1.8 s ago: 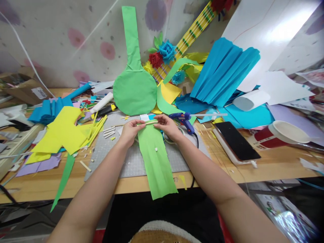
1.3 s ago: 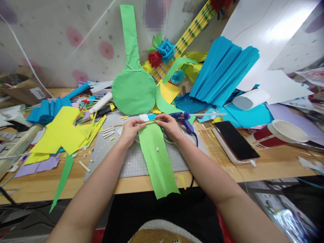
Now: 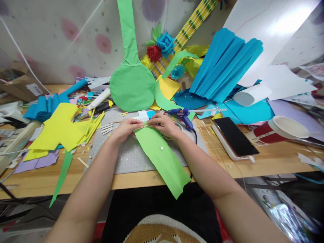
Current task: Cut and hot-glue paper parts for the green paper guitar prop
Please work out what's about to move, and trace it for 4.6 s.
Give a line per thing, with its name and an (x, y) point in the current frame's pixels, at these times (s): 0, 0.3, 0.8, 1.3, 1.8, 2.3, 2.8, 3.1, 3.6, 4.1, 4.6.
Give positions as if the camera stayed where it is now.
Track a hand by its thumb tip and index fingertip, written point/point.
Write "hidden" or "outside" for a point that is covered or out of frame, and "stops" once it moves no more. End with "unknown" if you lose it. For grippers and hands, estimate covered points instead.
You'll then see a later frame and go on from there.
long light green paper strip: (163, 159) (141, 126) (144, 115) (111, 101) (131, 107) (131, 107) (135, 110) (136, 112) (135, 115) (140, 111) (140, 110)
thin cream paper stick: (142, 127) (145, 123) (147, 110) (143, 132) (146, 135) stops
white-handled scissors: hidden hidden hidden hidden (165, 127) (166, 125) (158, 129) (157, 128) (159, 126) (156, 125) (155, 125)
left hand: (145, 125)/(145, 125) (119, 107)/(117, 106) (147, 120)/(148, 117) (122, 111)/(117, 106) (138, 122)/(134, 115) (137, 122)/(134, 116) (140, 125)/(137, 117) (141, 126)/(138, 118) (139, 123)/(139, 119) (141, 126)/(142, 125) (141, 126)/(141, 125)
right hand: (150, 126)/(146, 125) (151, 127)/(152, 127) (151, 117)/(154, 119) (153, 129)/(154, 124) (168, 131)/(172, 124) (163, 135)/(167, 124) (156, 136)/(161, 135) (155, 134)/(163, 134) (157, 134)/(166, 133) (151, 132)/(160, 132) (151, 131)/(161, 130)

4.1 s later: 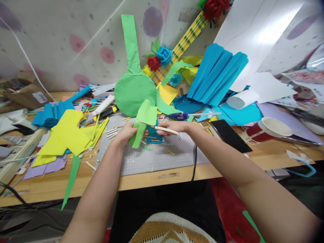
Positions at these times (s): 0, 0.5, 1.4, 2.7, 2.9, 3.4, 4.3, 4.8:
small light green paper piece: hidden hidden hidden (131, 127) (129, 125) (139, 128) (149, 130) (152, 134)
thin cream paper stick: (152, 138) (152, 138) (152, 138) (145, 136) (146, 136) (146, 122) (152, 119) (146, 122)
white-handled scissors: (160, 128) (159, 128) (158, 129) (167, 123) stops
left hand: (146, 130)/(146, 129) (146, 129)/(145, 129) (147, 132)/(147, 131) (131, 120)/(127, 116) (128, 118)/(122, 115) (139, 120)/(133, 118) (144, 124)/(140, 116) (147, 120)/(148, 122)
right hand: (156, 134)/(163, 135) (155, 134)/(163, 133) (154, 136)/(161, 133) (153, 137)/(151, 136) (155, 138)/(152, 136) (146, 128)/(148, 129) (153, 124)/(153, 124) (149, 127)/(150, 132)

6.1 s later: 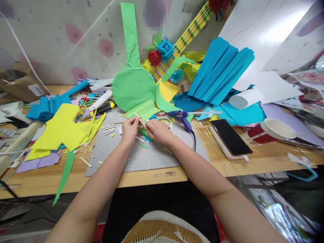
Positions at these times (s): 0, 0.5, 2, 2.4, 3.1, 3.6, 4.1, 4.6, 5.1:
small light green paper piece: (145, 132) (153, 133) stops
thin cream paper stick: (140, 121) (132, 116) (143, 122) (144, 122) (143, 123) (143, 122) (143, 121) (144, 123) (146, 127)
blue hot glue gun: (182, 117) (182, 117) (175, 113) (165, 121) (165, 122) (165, 121) (172, 115) stops
left hand: (140, 117)/(142, 119) (131, 113)/(132, 115) (144, 121)/(146, 119) (144, 122)/(146, 119) (144, 122)/(146, 119) (144, 122)/(146, 119) (143, 122)/(143, 119) (143, 123)/(142, 118) (145, 124)/(145, 121)
right hand: (146, 128)/(146, 129) (156, 129)/(154, 128) (172, 119)/(173, 125) (162, 127)/(167, 131) (161, 128)/(168, 132) (161, 128)/(169, 131) (170, 118)/(173, 125) stops

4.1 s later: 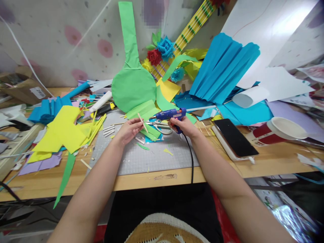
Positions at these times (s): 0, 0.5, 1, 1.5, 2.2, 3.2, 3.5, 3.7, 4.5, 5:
thin cream paper stick: (143, 122) (143, 124) (146, 128) (147, 126) (142, 123) (143, 123) stops
blue hot glue gun: (172, 115) (171, 116) (171, 116) (170, 117) (165, 122) stops
left hand: (143, 123)/(143, 120) (143, 124)/(142, 119) (145, 125)/(145, 122) (147, 129)/(145, 130) (143, 122)/(143, 125) (143, 123)/(144, 125) (143, 123)/(144, 124) (143, 124)/(144, 124) (144, 125)/(144, 125) (145, 125)/(144, 127)
right hand: (170, 119)/(173, 126) (169, 119)/(172, 125) (168, 119)/(171, 127) (167, 120)/(171, 128) (162, 128)/(169, 132) (161, 128)/(169, 131) (162, 129)/(169, 131) (162, 128)/(169, 130) (162, 128)/(165, 129) (162, 127)/(164, 128)

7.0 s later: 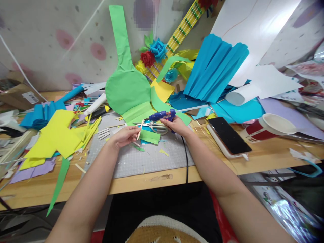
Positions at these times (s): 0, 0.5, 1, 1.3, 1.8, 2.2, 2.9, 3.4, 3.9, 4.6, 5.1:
small light green paper piece: (150, 137) (150, 137) (150, 137) (150, 137) (150, 137) (150, 137) (150, 137) (150, 137) (150, 137) (137, 124) (140, 129)
thin cream paper stick: (140, 130) (139, 128) (137, 122) (133, 120) (133, 120) (135, 121) (139, 124) (141, 124) (153, 115) (167, 105) (147, 123)
blue hot glue gun: (164, 116) (171, 110) (174, 107) (177, 113) (177, 114) stops
left hand: (142, 129)/(139, 133) (141, 128)/(138, 131) (138, 122)/(137, 125) (135, 120)/(134, 123) (134, 120)/(132, 123) (137, 121)/(135, 125) (141, 124)/(140, 127) (142, 124)/(142, 128) (147, 132)/(146, 129) (126, 126)/(133, 122) (140, 125)/(131, 115)
right hand: (160, 120)/(162, 125) (166, 112)/(168, 119) (170, 110)/(171, 114) (172, 115)/(174, 116) (177, 119)/(184, 119) (157, 118)/(160, 124) (141, 122)/(141, 122) (141, 123)/(141, 124) (153, 114)/(155, 117) (165, 104)/(168, 108) (148, 121)/(147, 121)

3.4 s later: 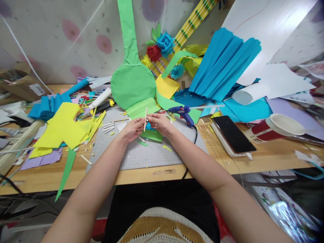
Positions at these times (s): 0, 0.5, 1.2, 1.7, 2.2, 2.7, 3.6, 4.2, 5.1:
small light green paper piece: (152, 135) (153, 133) (140, 119) (144, 124) (144, 123) (146, 124) (148, 123) (148, 126) (150, 129)
thin cream paper stick: (146, 119) (158, 110) (173, 101) (152, 118) (146, 122) (145, 123) (146, 124) (145, 124) (145, 121)
left hand: (147, 119)/(147, 123) (151, 127)/(150, 125) (130, 121)/(137, 117) (144, 120)/(136, 110) (142, 116)/(138, 114) (143, 118)/(139, 116) (144, 118)/(142, 116) (147, 122)/(141, 115) (148, 124)/(146, 117)
right hand: (146, 118)/(146, 119) (159, 109)/(160, 112) (171, 100)/(173, 104) (153, 116)/(151, 116) (146, 122)/(146, 121) (144, 123)/(145, 123) (145, 123)/(146, 124) (146, 124)/(147, 125) (148, 119)/(152, 119)

